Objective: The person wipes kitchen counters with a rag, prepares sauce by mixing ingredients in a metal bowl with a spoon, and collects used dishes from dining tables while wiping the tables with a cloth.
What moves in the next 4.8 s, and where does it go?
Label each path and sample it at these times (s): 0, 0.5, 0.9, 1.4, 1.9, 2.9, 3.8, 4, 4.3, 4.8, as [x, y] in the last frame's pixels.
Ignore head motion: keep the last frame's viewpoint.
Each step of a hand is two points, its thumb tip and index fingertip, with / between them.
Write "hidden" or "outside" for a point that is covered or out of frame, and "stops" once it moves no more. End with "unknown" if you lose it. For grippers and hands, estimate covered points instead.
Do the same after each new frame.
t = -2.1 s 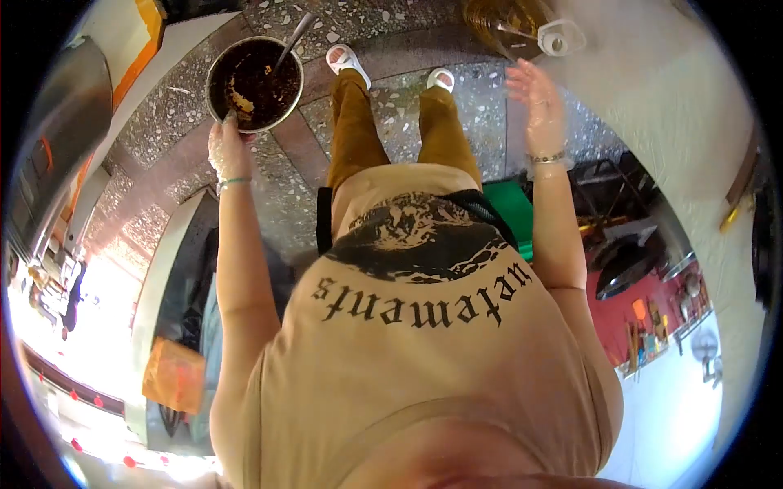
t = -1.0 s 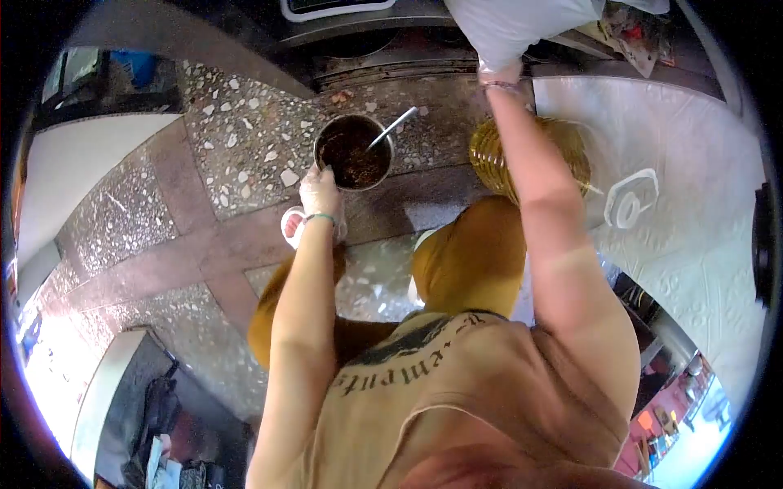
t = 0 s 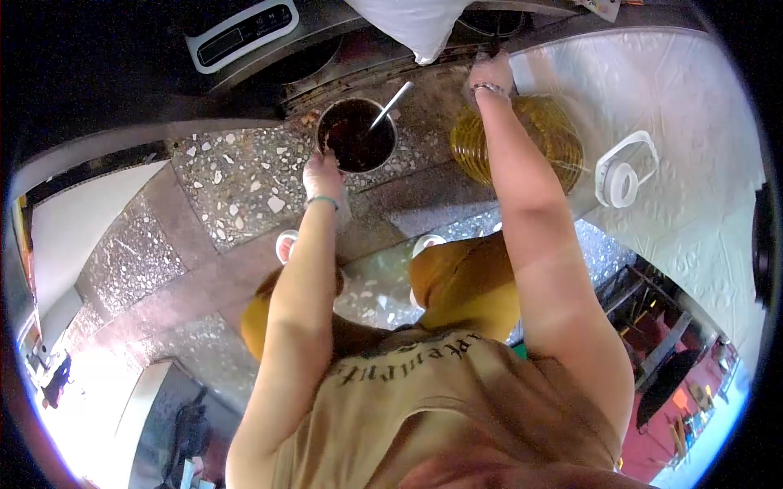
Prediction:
metal bowl of chili sauce: [356, 136] [332, 121] [353, 133] [332, 137] stops
metal spoon: [389, 106] [358, 92] [379, 119] [359, 132] stops
dark-handled metal ladle: [495, 39] [469, 54] [366, 56] [352, 69] [340, 49] hidden hidden hidden [347, 60] [360, 74]
large dark pot of chili sauce: [300, 64] [300, 64] [300, 64] [304, 65] [301, 76] [315, 71] [319, 76] [317, 76] stops
left hand: [330, 154]/[332, 150] [319, 138]/[319, 142] [336, 159]/[334, 142] [305, 74]/[290, 70] [323, 110]/[305, 99] [310, 117]/[318, 102] [318, 113]/[310, 105] [315, 109]/[314, 101] [307, 123]/[317, 111] [301, 128]/[315, 104]
right hand: [479, 65]/[484, 63] [475, 57]/[460, 61] [363, 66]/[365, 73] [364, 97]/[366, 71] [340, 67]/[341, 48] [370, 90]/[341, 82] [412, 82]/[400, 75] [361, 80]/[363, 66] [331, 67]/[337, 50] [350, 79]/[354, 67]

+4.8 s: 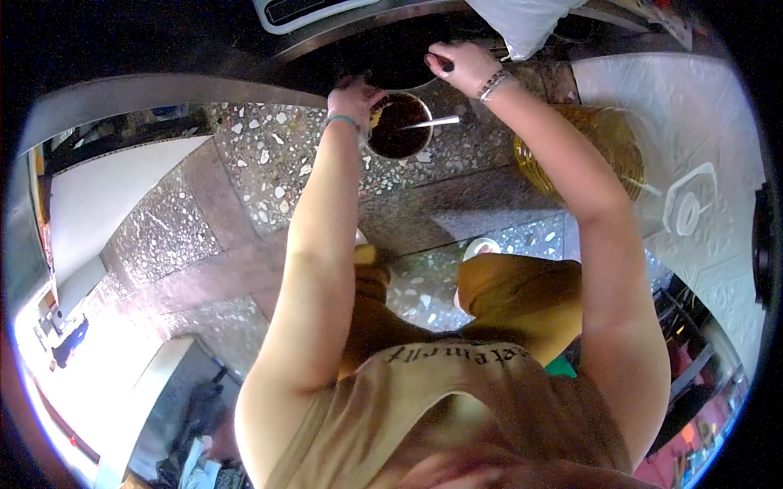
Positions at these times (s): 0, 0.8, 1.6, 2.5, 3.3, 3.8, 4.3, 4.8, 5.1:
dark-handled metal ladle: [438, 61] [443, 58] [447, 85] [422, 141] [429, 59] [432, 69] [455, 62] [433, 144] [417, 139]
left hand: [366, 112]/[382, 88] [366, 105]/[379, 83] [350, 102]/[351, 91] [356, 104]/[364, 116] [368, 98]/[370, 91] [359, 101]/[372, 96] [354, 96]/[363, 80] [351, 76]/[349, 70] [347, 77]/[348, 75]
right hand: [428, 65]/[431, 53] [436, 47]/[450, 62] [485, 72]/[473, 79] [444, 171]/[426, 161] [417, 59]/[417, 44] [413, 68]/[417, 64] [474, 47]/[467, 59] [442, 162]/[435, 145] [449, 173]/[424, 169]

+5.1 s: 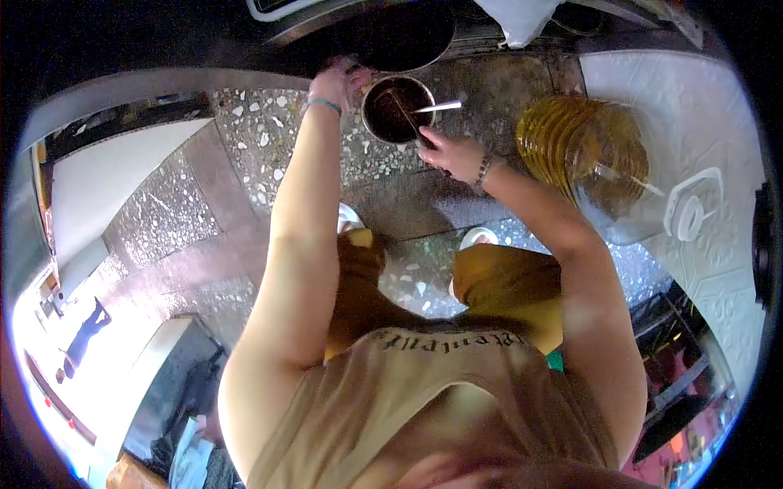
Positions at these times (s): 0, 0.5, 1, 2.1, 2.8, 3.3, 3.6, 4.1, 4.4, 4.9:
metal bowl of chili sauce: [398, 109] [398, 109] [398, 109] [398, 109] [398, 109] [398, 110] [399, 109] [399, 111] [399, 108] [419, 162]
metal spoon: [438, 108] [438, 108] [438, 108] [438, 108] [438, 108] [437, 106] [438, 105] [441, 107] [437, 109] [522, 224]
dark-handled metal ladle: [414, 125] [442, 121] [463, 38] [453, 39] [448, 79] [416, 126] [430, 125] [444, 54] [425, 36] hidden
left hand: [344, 61]/[346, 59] [350, 72]/[355, 58] [367, 71]/[361, 63] [366, 63]/[361, 57] [351, 131]/[356, 124] [380, 139]/[374, 136] [382, 136]/[382, 136] [383, 132]/[388, 131] [384, 128]/[390, 126] [390, 193]/[382, 191]
right hand: [445, 160]/[420, 154] [454, 133]/[452, 121] [477, 48]/[476, 40] [439, 27]/[443, 42] [473, 86]/[466, 82] [449, 161]/[428, 153] [462, 165]/[438, 155] [493, 61]/[481, 60] [431, 34]/[431, 46] [483, 188]/[485, 177]

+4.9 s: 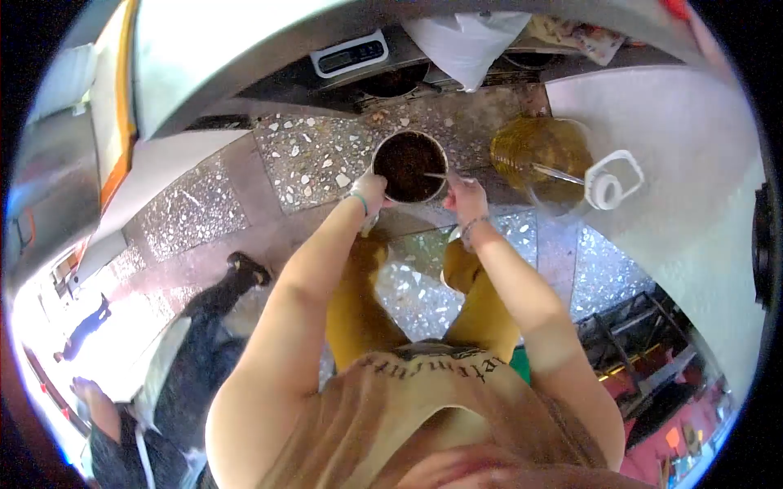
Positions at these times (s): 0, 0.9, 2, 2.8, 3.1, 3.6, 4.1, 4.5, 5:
metal bowl of chili sauce: [410, 167] [135, 471] [85, 376] [53, 329] [43, 305] [45, 270] [51, 262] stops
metal spoon: [440, 176] hidden hidden hidden hidden [35, 286] [39, 279] [40, 278] hidden
left hand: [391, 190]/[385, 190] [164, 467]/[143, 434] [95, 388]/[95, 380] [57, 339]/[57, 333] [45, 319]/[44, 313] [46, 312]/[48, 306] [46, 305]/[47, 306] [45, 301]/[45, 303] [45, 316]/[44, 312]

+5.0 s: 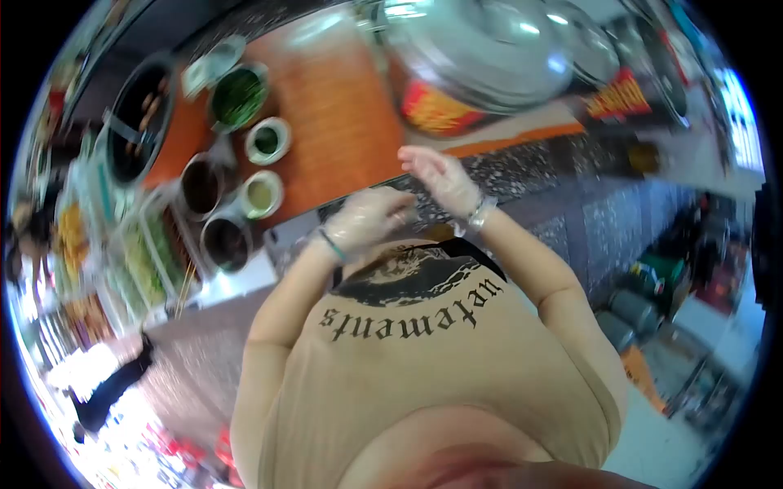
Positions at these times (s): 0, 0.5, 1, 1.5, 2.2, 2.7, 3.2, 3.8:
left hand: [409, 216]/[417, 199] [675, 211]/[677, 205] [704, 225]/[702, 221] [703, 119]/[702, 122] [671, 70]/[666, 65] [677, 32]/[668, 24] outside unknown
right hand: [414, 168]/[403, 159] [656, 202]/[659, 189] [695, 202]/[694, 197] [712, 122]/[709, 119] [687, 68]/[685, 69] [674, 47]/[668, 48] outside unknown

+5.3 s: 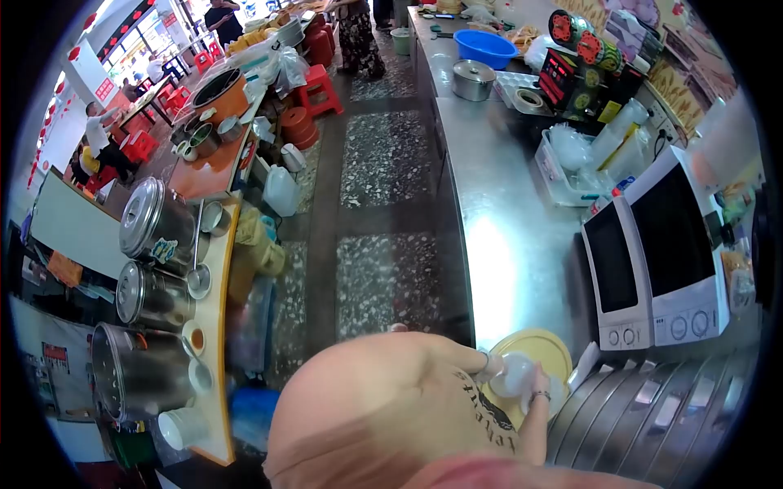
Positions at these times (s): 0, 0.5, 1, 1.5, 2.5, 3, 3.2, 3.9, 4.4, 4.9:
left hand: [506, 373]/[497, 375] [510, 374]/[496, 375] [507, 375]/[494, 375] [507, 373]/[501, 374] [421, 289]/[426, 283] [283, 169]/[297, 164] [283, 152]/[289, 152] [267, 73]/[267, 72] [235, 85]/[228, 83] [269, 186]/[271, 192]
right hand: [537, 362]/[533, 372] [530, 385]/[535, 383] [534, 371]/[533, 379] [543, 372]/[542, 380] [540, 355]/[550, 352] [290, 190]/[287, 194] [273, 129]/[269, 126] [259, 95]/[257, 99] [269, 79]/[270, 75] [295, 86]/[303, 86]

